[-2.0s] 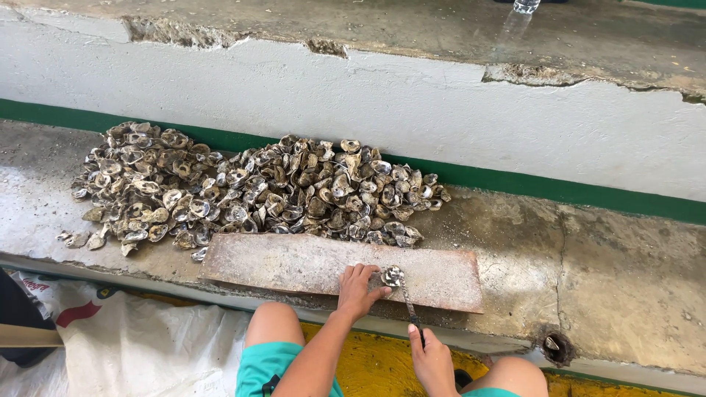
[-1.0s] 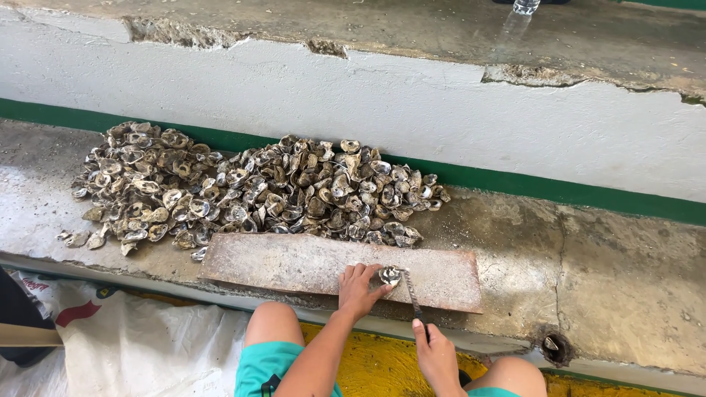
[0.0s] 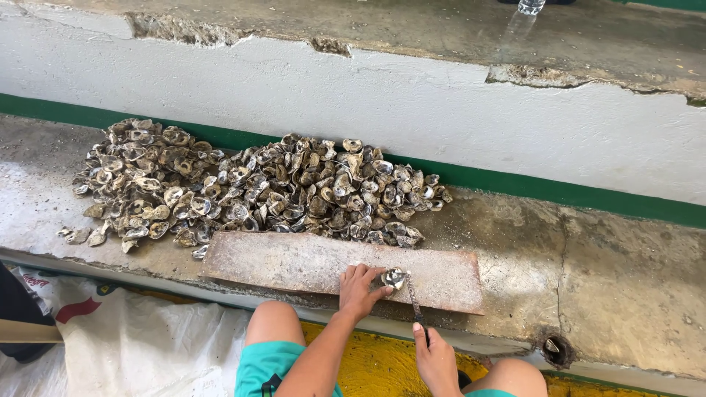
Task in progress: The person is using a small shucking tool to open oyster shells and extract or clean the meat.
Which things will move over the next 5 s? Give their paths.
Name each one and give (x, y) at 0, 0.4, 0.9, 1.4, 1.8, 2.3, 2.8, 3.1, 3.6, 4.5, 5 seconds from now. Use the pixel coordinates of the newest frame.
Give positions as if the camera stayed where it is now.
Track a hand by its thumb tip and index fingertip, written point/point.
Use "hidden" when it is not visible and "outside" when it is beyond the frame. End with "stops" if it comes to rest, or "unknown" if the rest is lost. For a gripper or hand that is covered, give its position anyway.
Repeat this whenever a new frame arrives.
shucking pick with black handle: (417, 311) (419, 310) (426, 318) (417, 313) (421, 310) (420, 310) (418, 312) (419, 314) (439, 313) stops
dark and white oyster shell: (394, 279) (399, 274) (392, 278) (392, 278) (393, 278) (394, 277) (396, 278) (395, 278) (392, 278) (402, 253) (385, 262)
left hand: (391, 291)/(384, 270) (394, 293)/(382, 270) (398, 294)/(380, 268) (396, 290)/(386, 269) (397, 291)/(387, 271) (398, 291)/(387, 271) (400, 292)/(388, 272) (403, 291)/(388, 271) (396, 293)/(387, 272) (387, 263)/(389, 265) (383, 262)/(379, 261)
right hand: (417, 325)/(424, 345) (420, 325)/(425, 344) (426, 336)/(425, 356) (418, 327)/(425, 346) (420, 324)/(427, 344) (420, 325)/(426, 343) (419, 327)/(426, 346) (420, 328)/(427, 347) (438, 320)/(431, 338) stops

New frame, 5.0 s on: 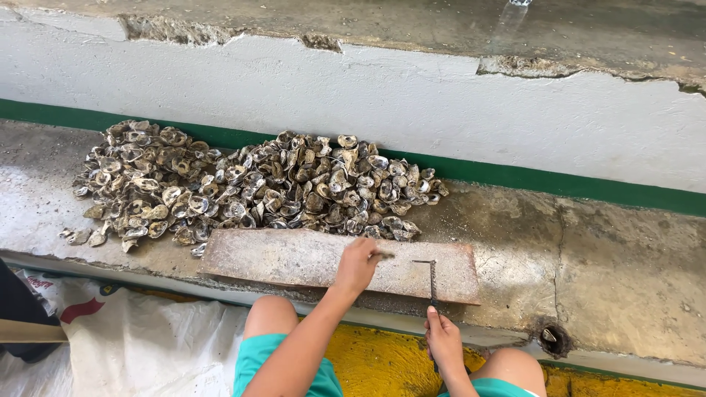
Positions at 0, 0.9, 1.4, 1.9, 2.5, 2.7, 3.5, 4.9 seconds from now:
shucking pick with black handle: (434, 302) (405, 305) stops
dark and white oyster shell: (382, 255) (371, 270) (372, 271) (373, 271) (374, 271) stops
left hand: (380, 255)/(376, 254) (364, 267)/(363, 264) (364, 268)/(363, 264) (364, 268)/(362, 266) (365, 269)/(363, 267) (369, 268)/(364, 270) stops
right hand: (432, 308)/(426, 328) (405, 318)/(415, 337) stops

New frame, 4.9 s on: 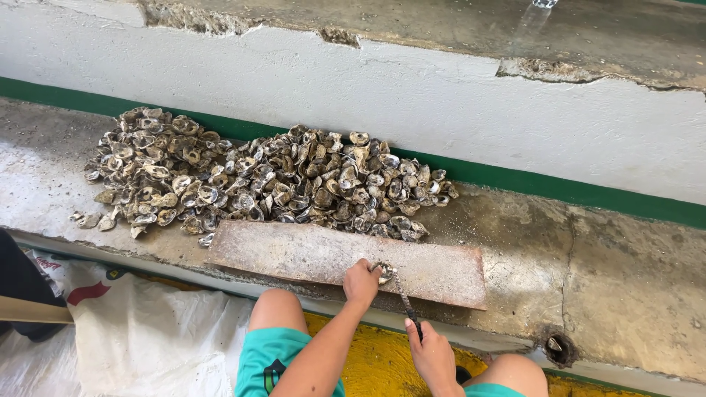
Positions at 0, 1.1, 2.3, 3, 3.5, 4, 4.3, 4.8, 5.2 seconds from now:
shucking pick with black handle: (409, 308) (410, 307) (410, 307) (424, 304) (436, 303) (434, 305) (431, 304) (427, 304) (424, 303)
dark and white oyster shell: (385, 272) (384, 273) (383, 273) (380, 266) (374, 239) (371, 243) (329, 232) (256, 209) hidden
left hand: (380, 268)/(370, 273) (380, 268)/(370, 274) (380, 268)/(370, 274) (376, 266)/(370, 269) (372, 246)/(365, 248) (368, 245)/(361, 246) (324, 232)/(321, 231) (253, 212)/(254, 214) (277, 209)/(278, 207)
right hand: (409, 321)/(419, 340) (411, 320)/(421, 339) (410, 320)/(420, 339) (421, 317)/(426, 339) (429, 309)/(428, 327) (423, 312)/(427, 329) (418, 314)/(426, 331) stops

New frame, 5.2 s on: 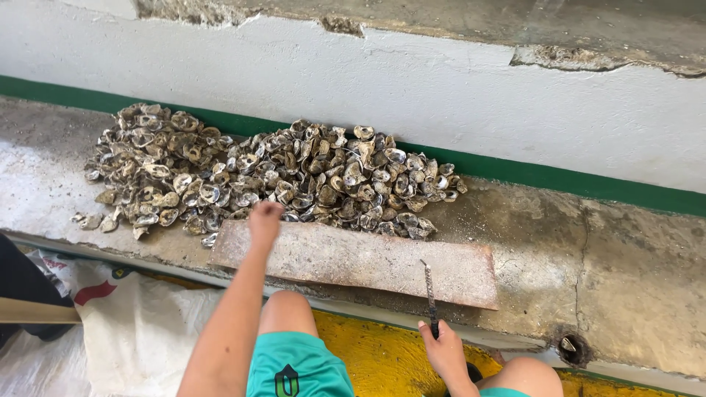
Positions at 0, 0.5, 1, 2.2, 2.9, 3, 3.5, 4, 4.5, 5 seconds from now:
shucking pick with black handle: (432, 308) (465, 306) (453, 312) (448, 310) (450, 314) (450, 314) (452, 313) (452, 316) (455, 312) (473, 318)
pale cream oyster shell: hidden hidden hidden (402, 261) (380, 268) (377, 266) (375, 263) (370, 282) (369, 279) (375, 275)
left hand: (282, 209)/(283, 207) (355, 218)/(344, 221) (384, 210)/(380, 206) (399, 264)/(392, 257) (365, 260)/(367, 266) (365, 263)/(366, 268) (363, 263)/(362, 270) (356, 282)/(355, 291) (358, 275)/(358, 287) (363, 273)/(365, 281)
right hand: (421, 323)/(430, 339) (456, 306)/(451, 322) (438, 307)/(433, 319) (432, 307)/(431, 317) (434, 310)/(432, 320) (434, 310)/(433, 320) (439, 308)/(435, 319) (436, 313)/(439, 323) (445, 309)/(445, 314) (461, 327)/(458, 327)

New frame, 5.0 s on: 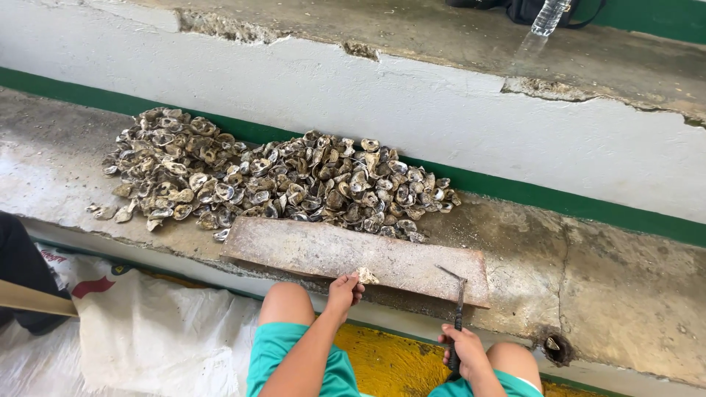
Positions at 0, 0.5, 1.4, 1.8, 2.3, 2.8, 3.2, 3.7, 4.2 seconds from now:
pale cream oyster shell: (367, 277) (366, 275) (366, 275) (366, 275) (368, 270) (381, 266) stops
left hand: (356, 274)/(357, 282) (356, 272)/(358, 280) (355, 274)/(357, 283) (355, 274)/(357, 283) (360, 270)/(365, 276) (372, 281)/(371, 265) (375, 289)/(375, 263) (376, 293)/(381, 270) (377, 295)/(378, 273)

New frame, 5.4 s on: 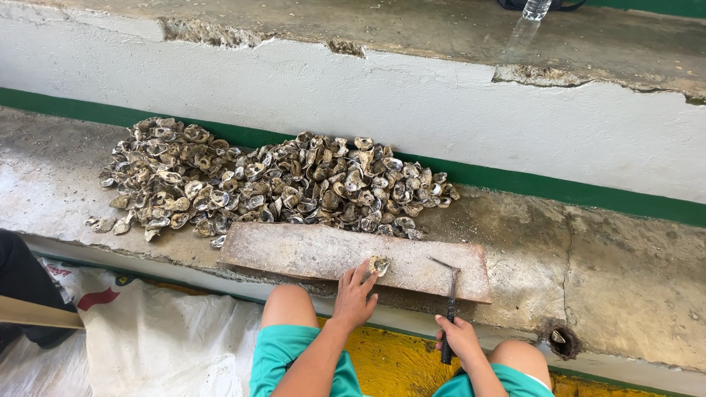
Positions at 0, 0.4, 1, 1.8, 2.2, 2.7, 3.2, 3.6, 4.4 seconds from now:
shucking pick with black handle: (451, 311) (452, 311) (452, 311) (451, 310) (436, 297) (420, 300) stops
left hand: (375, 297)/(375, 273) (375, 296)/(376, 273) (375, 297)/(376, 272) (377, 284)/(371, 270) (383, 278)/(373, 272) (380, 279)/(368, 257) stops
right hand: (438, 316)/(439, 325) (438, 316)/(439, 325) (438, 316)/(440, 325) (441, 313)/(441, 323) (432, 305)/(435, 319) (422, 313)/(429, 327) stops

